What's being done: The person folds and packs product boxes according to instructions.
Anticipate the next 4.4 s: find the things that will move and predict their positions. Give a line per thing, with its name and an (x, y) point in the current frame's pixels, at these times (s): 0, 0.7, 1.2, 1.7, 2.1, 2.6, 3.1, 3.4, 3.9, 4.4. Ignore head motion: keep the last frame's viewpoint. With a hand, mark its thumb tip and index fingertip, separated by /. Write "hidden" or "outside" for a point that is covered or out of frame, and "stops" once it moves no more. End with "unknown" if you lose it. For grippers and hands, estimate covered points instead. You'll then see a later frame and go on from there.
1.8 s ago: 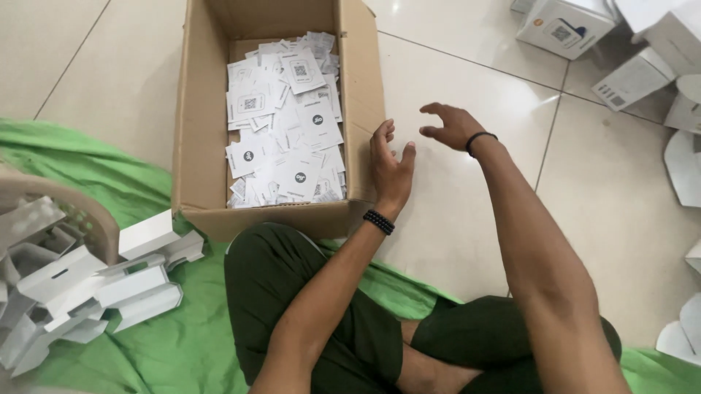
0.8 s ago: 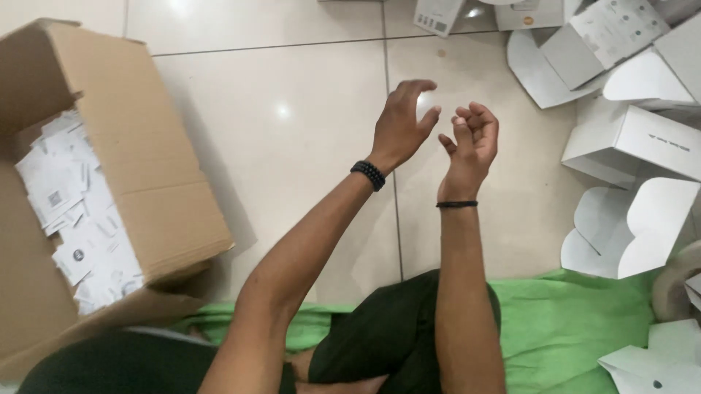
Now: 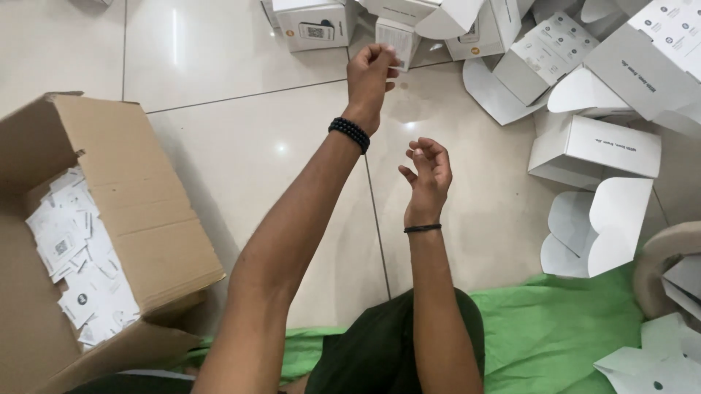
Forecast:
white Jio product box: (422, 11) outside (356, 35) (331, 168) (308, 170) (325, 221) (301, 236) stops
white Jio leaflets: (102, 235) (102, 235) (102, 235) (102, 235) (102, 235) (102, 235) (102, 235) (102, 235) (101, 228) (100, 220)
left hand: (392, 48)/(394, 55) (419, 26)/outside (297, 19)/(299, 16) (257, 115)/(263, 113) (240, 112)/(250, 103) (222, 126)/(210, 90) (80, 211)/(72, 203) (126, 236)/(115, 228) (168, 203)/(141, 182) (90, 210)/(97, 205)
right hand: (420, 148)/(421, 139) (432, 138)/(431, 131) (407, 145)/(411, 135) (371, 193)/(388, 158) (342, 210)/(356, 194) (332, 209)/(352, 191) (301, 222)/(312, 187) (112, 268)/(99, 260) (110, 267)/(111, 254) (106, 234)/(111, 183)

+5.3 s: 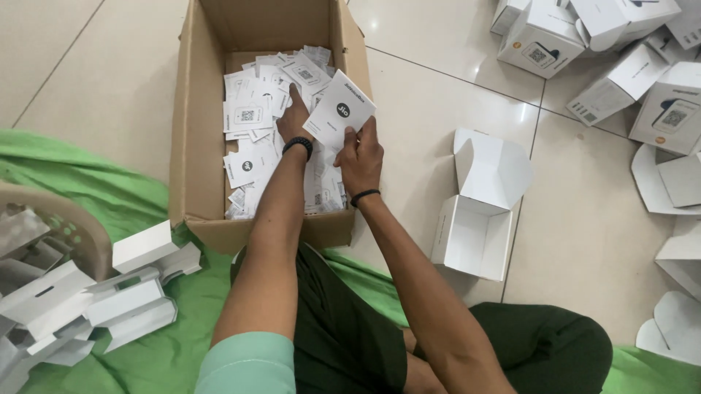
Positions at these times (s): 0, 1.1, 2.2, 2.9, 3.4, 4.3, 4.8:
white Jio leaflets: (340, 112) (306, 121) (345, 109) (342, 110) (349, 108) (495, 219) (454, 241)
small white sachet: hidden hidden hidden hidden (328, 122) (490, 225) hidden
left hand: (315, 109)/(287, 84) (308, 131)/(306, 112) (319, 188)/(333, 176) (285, 123)/(282, 123) (317, 117)/(323, 118) (471, 218)/(465, 214) (451, 238)/(443, 215)
right hand: (348, 127)/(352, 123) (323, 131)/(346, 117) (352, 126)/(355, 120) (348, 127)/(349, 123) (358, 126)/(351, 124) (494, 228)/(496, 225) (456, 254)/(478, 229)

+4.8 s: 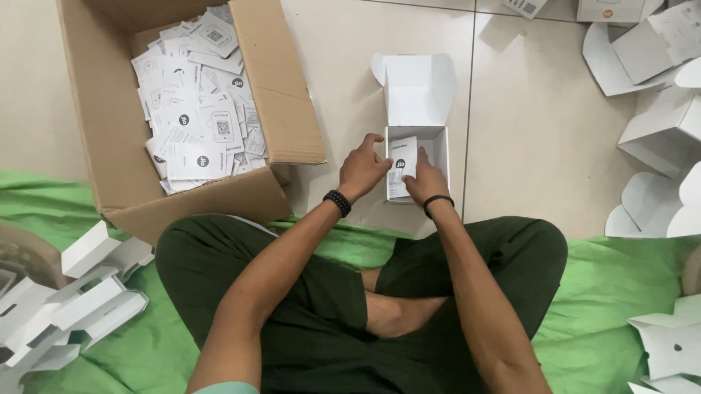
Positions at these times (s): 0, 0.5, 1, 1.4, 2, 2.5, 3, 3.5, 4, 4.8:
white Jio product box: (417, 148) (402, 154) (402, 154) (402, 154) (402, 154) (402, 154) (410, 148) (409, 148) (415, 148) (415, 148)
white Jio leaflets: (403, 165) (389, 168) (389, 168) (389, 168) (389, 168) (389, 168) hidden hidden hidden hidden
folded white cardboard insert with slot: hidden hidden (6, 304) (36, 295) outside (346, 153) (401, 152) (400, 157) (409, 165) (426, 181)
white cardboard insert with round holes: (670, 346) (670, 346) (670, 346) (670, 346) (670, 346) (670, 346) (670, 346) (670, 346) (670, 346) (692, 336)
left hand: (391, 161)/(380, 141) (230, 121)/(215, 105) (0, 334)/outside (65, 316)/(41, 298) outside (308, 124)/(329, 148) (382, 154)/(373, 130) (388, 154)/(376, 132) (446, 160)/(451, 131) (604, 317)/(614, 301)
right hand: (405, 177)/(423, 146) (250, 169)/(240, 121) (36, 317)/(9, 308) (40, 320)/(23, 301) (41, 255)/(6, 237) (373, 148)/(357, 122) (415, 146)/(413, 129) (418, 146)/(409, 124) (457, 170)/(462, 159) (630, 319)/(641, 343)

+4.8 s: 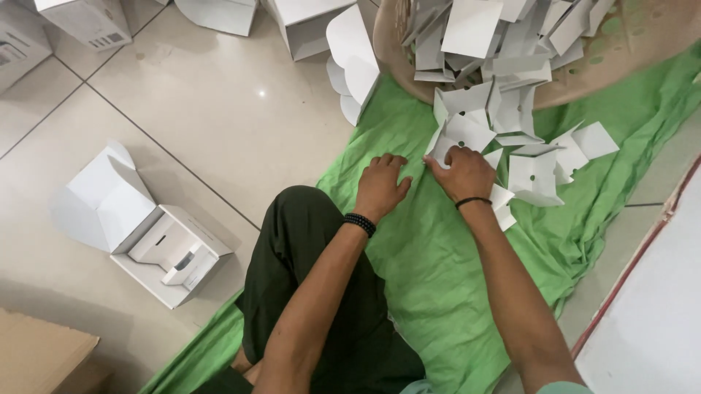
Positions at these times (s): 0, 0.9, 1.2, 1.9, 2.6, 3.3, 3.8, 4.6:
white Jio product box: (159, 246) (159, 246) (159, 246) (159, 246) (157, 226) (154, 227) (140, 232) (153, 238)
white cardboard insert with round holes: (460, 131) (294, 214) (112, 243) (140, 237) (146, 239) (150, 243) (135, 247) (172, 241)
left hand: (409, 180)/(405, 162) (314, 236)/(299, 172) (85, 242)/(56, 210) (157, 261)/(105, 229) (173, 260)/(118, 233) (170, 265)/(120, 237) (196, 236)/(160, 199) (206, 239)/(178, 202)
right hand: (427, 160)/(449, 165) (312, 157)/(316, 180) (140, 180)/(154, 177) (151, 186)/(162, 194) (155, 213)/(155, 203) (170, 222)/(160, 210) (215, 210)/(205, 190) (229, 228)/(198, 200)

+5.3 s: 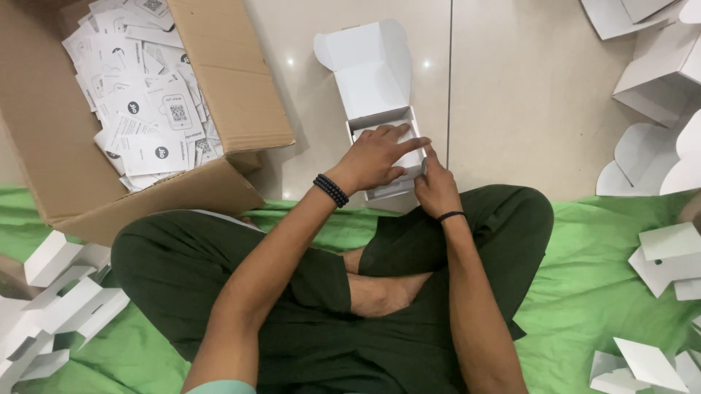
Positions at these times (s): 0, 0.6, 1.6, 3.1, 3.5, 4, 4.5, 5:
white Jio product box: (383, 137) (381, 130) (384, 121) (385, 133) (380, 123) (381, 112) stops
white cardboard insert with round holes: (396, 156) (388, 139) (367, 136) stops
left hand: (402, 173)/(427, 138) (387, 153)/(386, 142) (312, 78)/(350, 77) (367, 122)/(355, 81) (353, 126)/(349, 92) (351, 115)/(343, 98) (352, 117)/(345, 100) (356, 117)/(346, 104)
right hand: (422, 178)/(429, 139) (413, 177)/(421, 137) (468, 77)/(437, 73) (423, 126)/(426, 91) (392, 158)/(380, 111) (395, 112)/(394, 79) (401, 117)/(400, 80) (387, 119)/(394, 80)

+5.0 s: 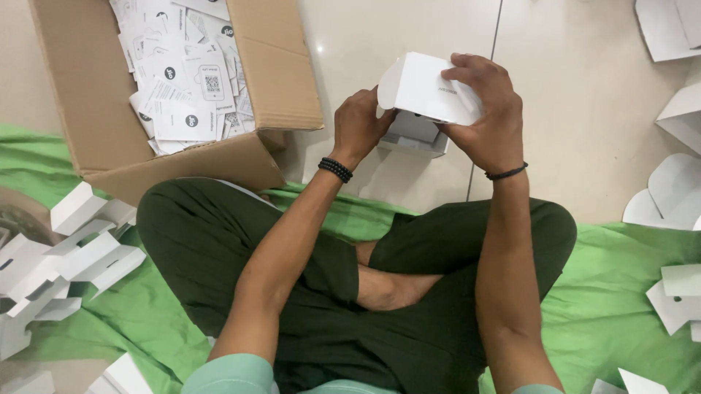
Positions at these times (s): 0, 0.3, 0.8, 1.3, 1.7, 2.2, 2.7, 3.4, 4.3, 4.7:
left hand: (394, 109)/(386, 94) (392, 110)/(386, 95) (390, 106)/(382, 95) (389, 107)/(385, 97) (388, 104)/(387, 93) (367, 97)/(377, 85) (402, 123)/(398, 103) (383, 94)/(375, 90) (316, 54)/(298, 40) (326, 59)/(312, 43)
right hand: (432, 114)/(447, 74) (436, 123)/(447, 81) (458, 123)/(504, 56) (458, 120)/(485, 66) (448, 123)/(480, 69) (458, 132)/(470, 81) (445, 134)/(444, 107) (432, 143)/(441, 136) (339, 43)/(333, 33) (380, 84)/(379, 67)

